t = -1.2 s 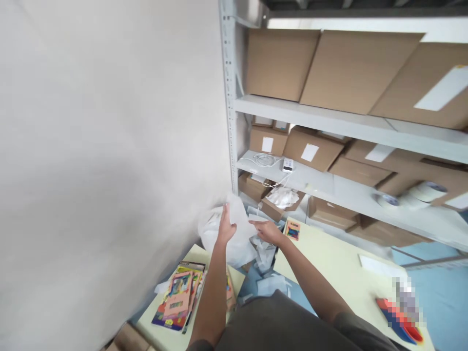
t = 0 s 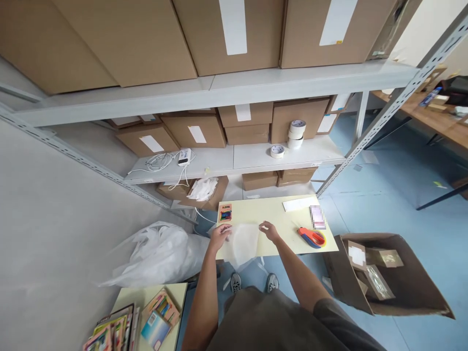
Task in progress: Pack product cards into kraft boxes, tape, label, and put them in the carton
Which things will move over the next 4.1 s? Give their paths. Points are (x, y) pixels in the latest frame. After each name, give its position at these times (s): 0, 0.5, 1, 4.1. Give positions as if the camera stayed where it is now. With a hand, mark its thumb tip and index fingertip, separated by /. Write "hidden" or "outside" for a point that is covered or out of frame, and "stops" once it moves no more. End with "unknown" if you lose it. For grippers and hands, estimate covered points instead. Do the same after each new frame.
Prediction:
white translucent wrapping sheet: (244, 244) (246, 235) (258, 229) (260, 231)
small orange product card pack: (225, 213) (225, 213) (225, 213) (244, 230)
left hand: (231, 230)/(231, 228) (221, 222)/(217, 213) (245, 249)/(246, 239) (239, 234)/(240, 233)
right hand: (259, 228)/(259, 227) (269, 216)/(270, 218) (277, 212)/(279, 210) (244, 235)/(243, 233)

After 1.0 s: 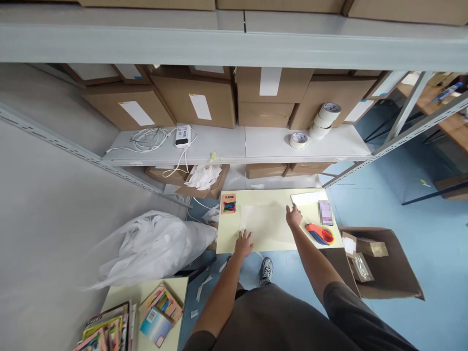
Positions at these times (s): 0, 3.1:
small orange product card pack: (229, 204) (249, 223)
left hand: (252, 245)/(252, 233) (244, 228)/(245, 227)
right hand: (288, 207)/(290, 205) (250, 229)/(248, 227)

